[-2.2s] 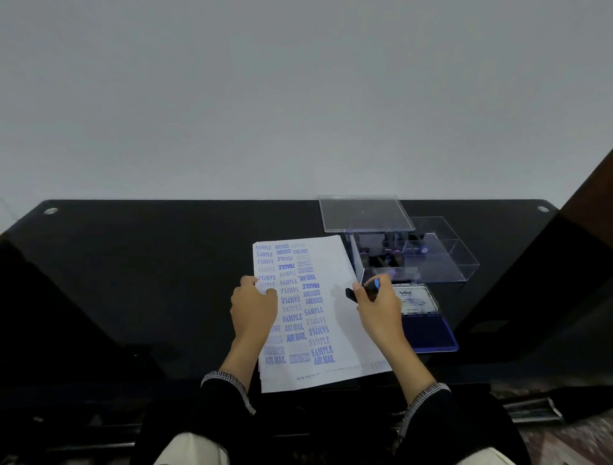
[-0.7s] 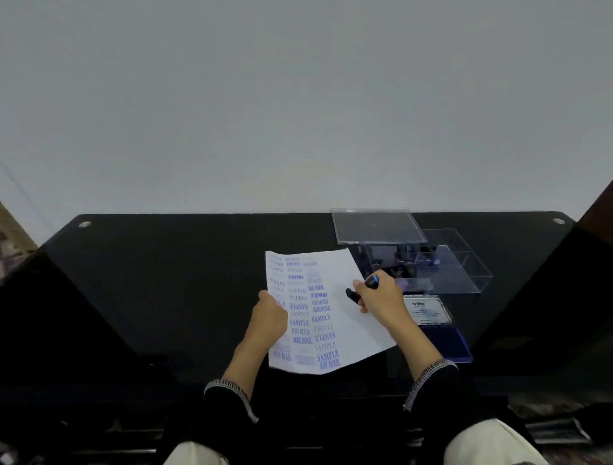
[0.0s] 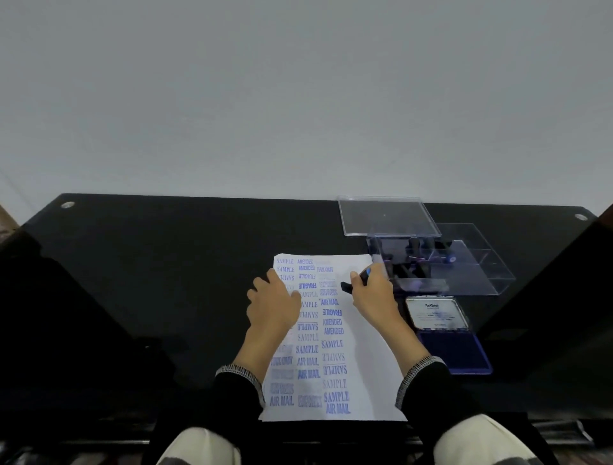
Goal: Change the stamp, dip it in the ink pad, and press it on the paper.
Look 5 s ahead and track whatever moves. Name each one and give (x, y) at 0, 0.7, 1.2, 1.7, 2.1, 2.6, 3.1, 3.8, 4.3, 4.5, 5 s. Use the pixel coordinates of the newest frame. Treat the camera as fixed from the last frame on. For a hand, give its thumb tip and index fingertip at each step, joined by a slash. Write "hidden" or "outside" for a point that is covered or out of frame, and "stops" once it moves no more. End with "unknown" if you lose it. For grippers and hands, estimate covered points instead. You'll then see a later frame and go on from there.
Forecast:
black rubber stamp with blue top: (357, 282) (339, 251) (336, 256) (334, 256) (332, 257) (332, 256) (331, 260) (330, 258) (373, 234) (378, 237) (404, 259)
left hand: (295, 289)/(271, 272) (320, 285)/(314, 261) (322, 285)/(315, 260) (323, 285)/(317, 260) (322, 284)/(319, 259) (314, 279)/(301, 258) (313, 278)/(301, 256) (313, 278)/(301, 256) (313, 278)/(301, 257) (313, 278)/(302, 257) (312, 278)/(314, 272)
right hand: (352, 272)/(360, 280) (329, 249)/(336, 249) (329, 253)/(337, 248) (325, 252)/(333, 246) (324, 253)/(333, 245) (324, 255)/(329, 248) (326, 259)/(332, 256) (326, 256)/(331, 251) (374, 229)/(375, 231) (380, 231)/(381, 231) (413, 253)/(411, 255)

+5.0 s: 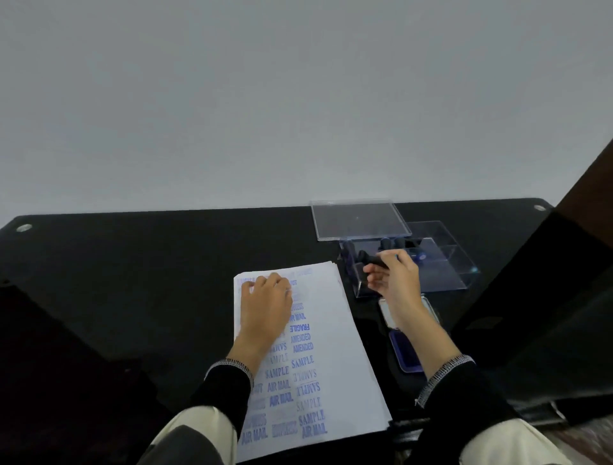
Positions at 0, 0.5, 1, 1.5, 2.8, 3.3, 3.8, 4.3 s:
black rubber stamp with blue top: (373, 261) (469, 329) (430, 332) (430, 334) (429, 329) (436, 339) (430, 330) (434, 337)
left hand: (286, 287)/(287, 280) (415, 362)/(397, 320) (413, 369)/(395, 318) (406, 366)/(395, 318) stops
right hand: (380, 255)/(378, 257) (450, 308)/(465, 336) (425, 316)/(433, 329) (425, 318)/(435, 331) (424, 314)/(432, 327) (427, 328)/(439, 340) (424, 315)/(432, 327) (426, 324)/(436, 335)

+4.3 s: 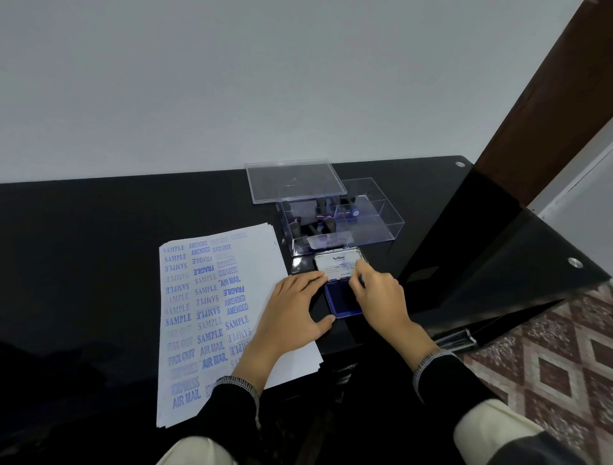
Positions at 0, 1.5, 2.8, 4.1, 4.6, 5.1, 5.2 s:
black rubber stamp with blue top: (362, 285) (356, 280) (244, 227) (240, 235) stops
left hand: (334, 311)/(326, 270) (189, 274)/(188, 259) (203, 270)/(172, 253) stops
right hand: (356, 273)/(364, 282) (355, 267)/(361, 275) (233, 221)/(244, 228) (232, 231)/(237, 232) stops

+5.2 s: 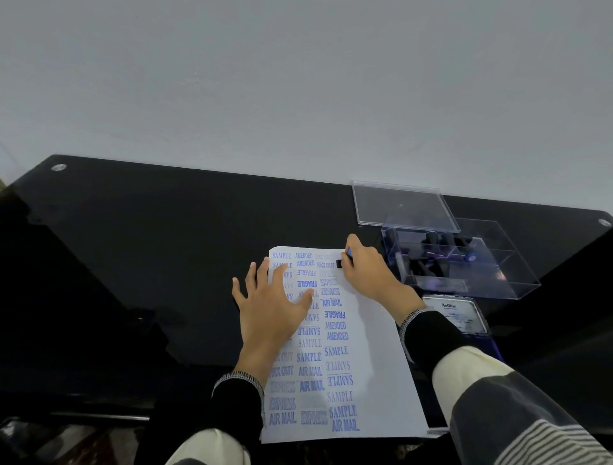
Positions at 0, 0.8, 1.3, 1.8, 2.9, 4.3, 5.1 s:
black rubber stamp with blue top: (348, 257) (347, 256) (348, 257) (384, 233) (485, 315) (498, 360) (486, 338)
left hand: (311, 286)/(282, 260) (311, 286)/(282, 260) (310, 286)/(282, 261) (311, 287)/(282, 260) (340, 296)/(340, 291) (454, 372)/(439, 321) (452, 371)/(438, 321)
right hand: (341, 254)/(348, 256) (342, 251)/(347, 254) (344, 251)/(348, 254) (372, 229)/(375, 234) (474, 305)/(473, 311) (487, 348)/(496, 358) (479, 329)/(488, 337)

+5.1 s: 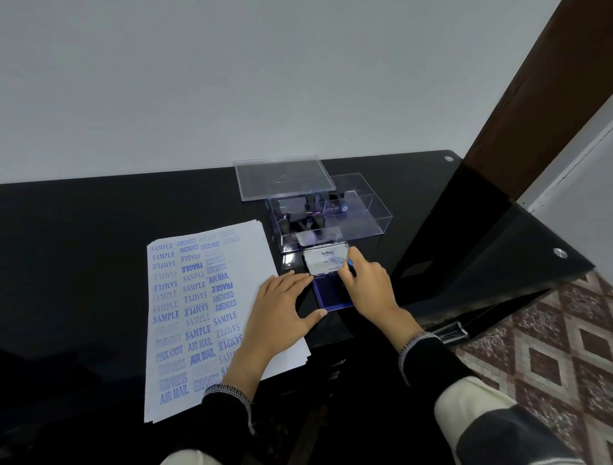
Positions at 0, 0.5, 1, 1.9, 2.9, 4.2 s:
black rubber stamp with blue top: (351, 269) (358, 284) (353, 272) (354, 277) (354, 274) (352, 272)
left hand: (325, 304)/(312, 268) (326, 305)/(312, 267) (325, 304)/(313, 267) (325, 305)/(312, 267) (325, 305)/(312, 267) (205, 263)/(183, 254)
right hand: (346, 264)/(352, 268) (350, 278)/(355, 284) (346, 268)/(352, 272) (343, 276)/(350, 274) stops

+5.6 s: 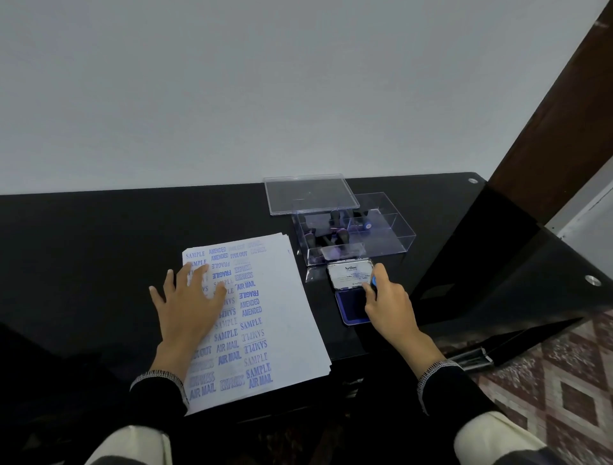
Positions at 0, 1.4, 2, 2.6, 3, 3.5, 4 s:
black rubber stamp with blue top: (374, 286) (266, 241) (263, 246) stops
left hand: (222, 282)/(203, 264) (224, 277)/(229, 252) (240, 265)/(243, 250) (242, 267)/(246, 252) (242, 267)/(246, 252) (207, 267)/(193, 251) (204, 268)/(183, 251)
right hand: (366, 285)/(374, 283) (260, 233)/(270, 241) (256, 241)/(263, 242) stops

